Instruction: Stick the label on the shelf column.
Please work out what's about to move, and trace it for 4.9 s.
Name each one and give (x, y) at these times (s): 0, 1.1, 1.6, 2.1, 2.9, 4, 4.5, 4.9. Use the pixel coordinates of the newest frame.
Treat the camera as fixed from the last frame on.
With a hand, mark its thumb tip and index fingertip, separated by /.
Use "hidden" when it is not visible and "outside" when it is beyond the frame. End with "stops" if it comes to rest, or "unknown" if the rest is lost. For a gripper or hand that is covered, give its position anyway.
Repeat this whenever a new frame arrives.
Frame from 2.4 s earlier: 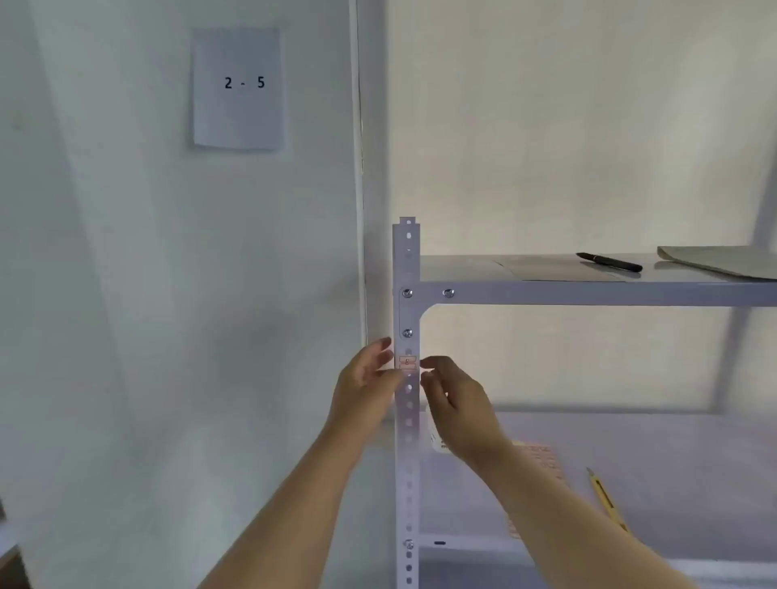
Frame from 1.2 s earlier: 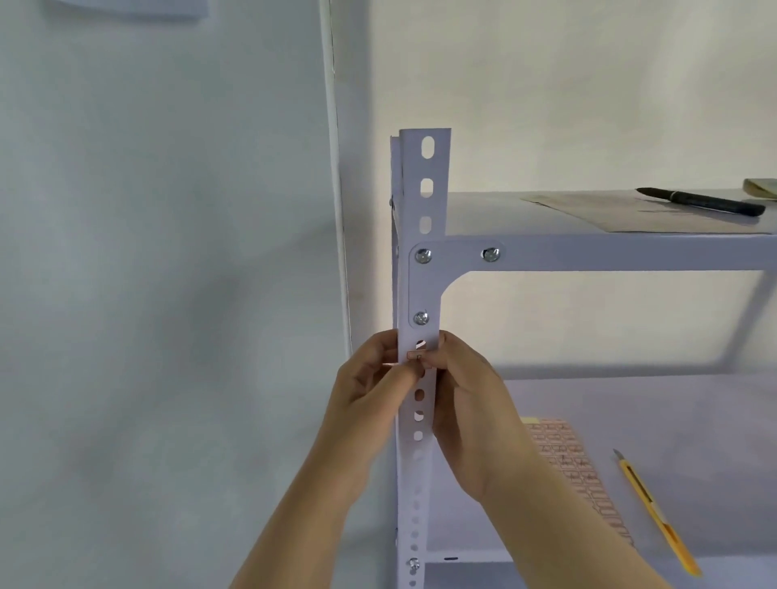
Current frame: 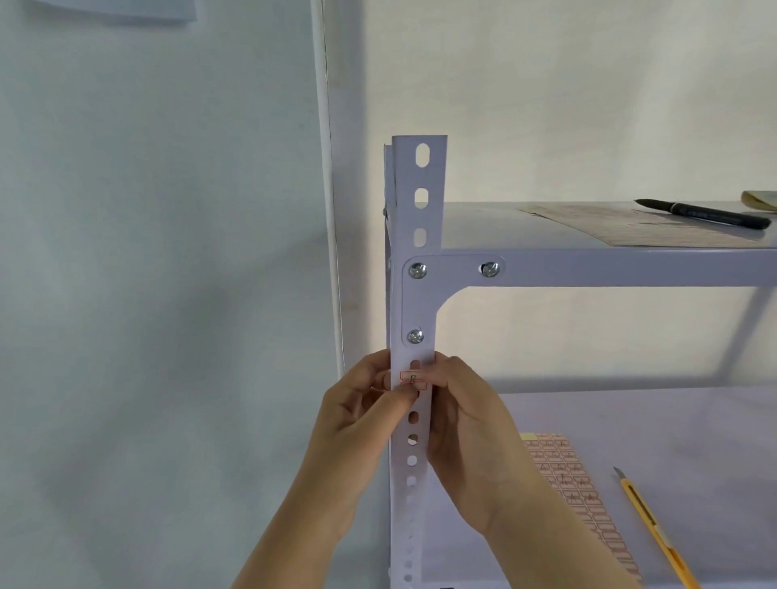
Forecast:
small red-bordered label: (412, 380) (411, 379) (411, 381) (408, 378) (408, 390) (452, 391) (460, 389) (462, 383)
left hand: (410, 391)/(429, 360) (410, 391)/(421, 357) (408, 394)/(415, 354) (410, 391)/(412, 353) (412, 404)/(388, 342) (419, 396)/(442, 395) (439, 408)/(458, 384) (449, 390)/(458, 359)
right hand: (413, 374)/(384, 372) (433, 377)/(430, 371) (424, 382)/(429, 385) (426, 376)/(420, 374) (429, 390)/(423, 395) (452, 403)/(454, 394) (465, 394)/(474, 385) (462, 400)/(456, 382)

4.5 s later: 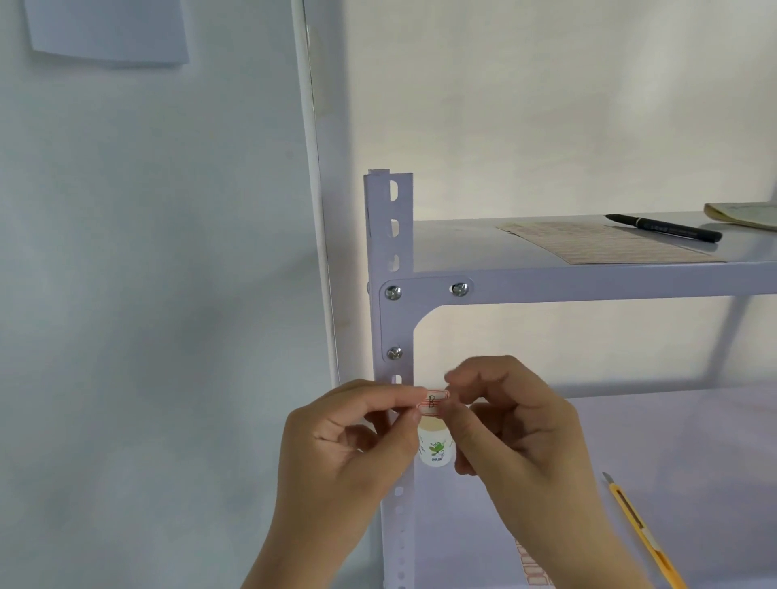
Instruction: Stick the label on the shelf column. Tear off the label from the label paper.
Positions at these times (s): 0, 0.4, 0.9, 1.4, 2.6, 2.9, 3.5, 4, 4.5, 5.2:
small red-bordered label: (433, 402) (436, 396) (432, 389) (440, 393) (476, 401) (486, 399) (523, 396) (562, 411) (528, 417) hidden
left hand: (414, 421)/(432, 397) (425, 403)/(433, 374) (419, 391)/(425, 378) (429, 400)/(440, 375) (465, 402)/(472, 401) (488, 397)/(496, 391) (512, 402)/(542, 396) (539, 417)/(581, 412) (506, 442)/(537, 432) (492, 488)/(500, 458)
right hand: (440, 406)/(445, 398) (438, 412)/(429, 395) (435, 403)/(423, 388) (448, 410)/(436, 393) (486, 402)/(475, 406) (493, 409)/(486, 409) (524, 406)/(522, 402) (564, 422)/(568, 425) (530, 422)/(538, 434) (463, 393)/(442, 396)

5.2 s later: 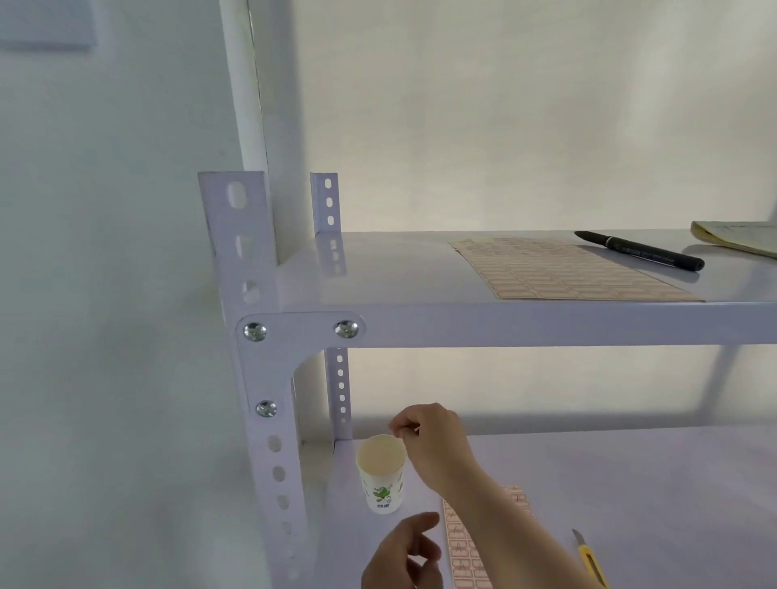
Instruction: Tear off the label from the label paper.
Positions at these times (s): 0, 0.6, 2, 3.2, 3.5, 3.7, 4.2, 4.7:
sheet of red-bordered labels: (469, 546) (469, 546) (508, 515) (526, 544) (526, 540) (520, 537) (516, 530) (520, 535)
small red-bordered label: hidden hidden hidden (524, 440) (528, 439) (527, 447) (539, 455) (537, 465)
left hand: (431, 554)/(441, 519) (450, 527)/(456, 501) (510, 465)/(499, 444) (530, 469)/(531, 448) (516, 470)/(526, 452) (509, 470)/(509, 446) (509, 474)/(497, 458) (508, 477)/(496, 468)
right hand: (414, 430)/(390, 432) (493, 459)/(476, 461) (533, 449)/(531, 427) (523, 458)/(521, 463) (524, 453)/(521, 458) (529, 449)/(527, 459) (543, 458)/(542, 471) (540, 468)/(539, 478)

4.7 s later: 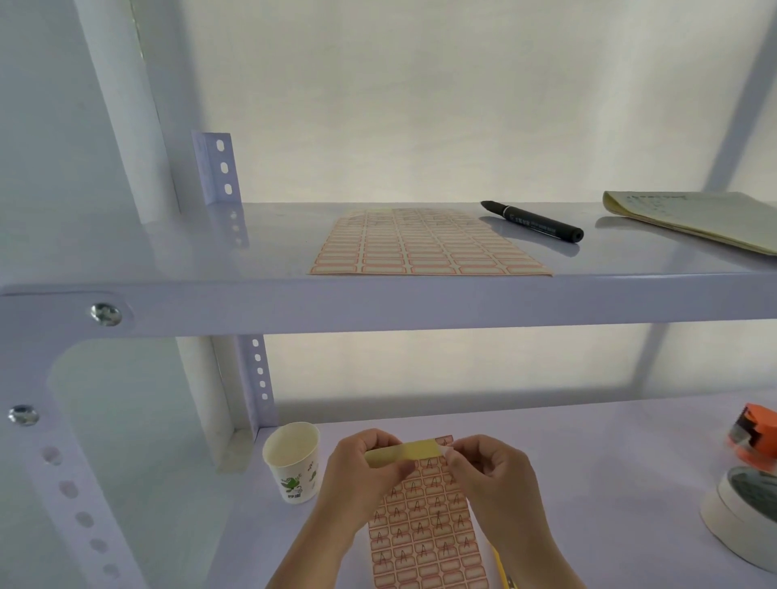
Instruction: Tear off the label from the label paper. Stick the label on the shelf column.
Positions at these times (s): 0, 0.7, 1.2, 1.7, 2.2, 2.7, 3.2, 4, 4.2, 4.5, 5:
sheet of red-bordered labels: (425, 522) (408, 581) stops
small red-bordered label: (444, 451) (432, 456) (383, 470) (333, 513) outside outside (5, 493) (28, 480) (24, 484) (43, 475) (51, 476)
left hand: (418, 463)/(407, 454) (426, 453)/(436, 463) (376, 478)/(397, 478) (328, 511)/(331, 516) outside outside (12, 497)/outside (34, 473)/(11, 488) (44, 475)/outside (56, 479)/(34, 483) (43, 470)/(30, 423)
right hand: (448, 453)/(445, 464) (437, 454)/(438, 469) (389, 485)/(380, 487) (370, 519)/(350, 515) outside outside (22, 488)/(4, 536) (45, 470)/(26, 520) (48, 469)/(25, 524) (57, 468)/(41, 517) (77, 464)/(39, 493)

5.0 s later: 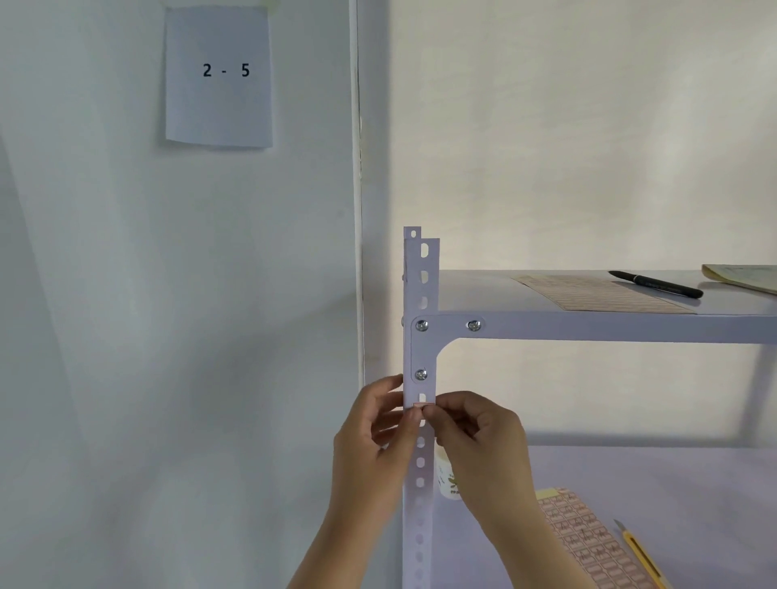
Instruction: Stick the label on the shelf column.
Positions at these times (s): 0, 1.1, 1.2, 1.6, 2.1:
right hand: (430, 407)/(423, 416) (433, 417)/(417, 424) (433, 418)/(421, 434) (434, 409)/(430, 432) (432, 417)/(416, 415)

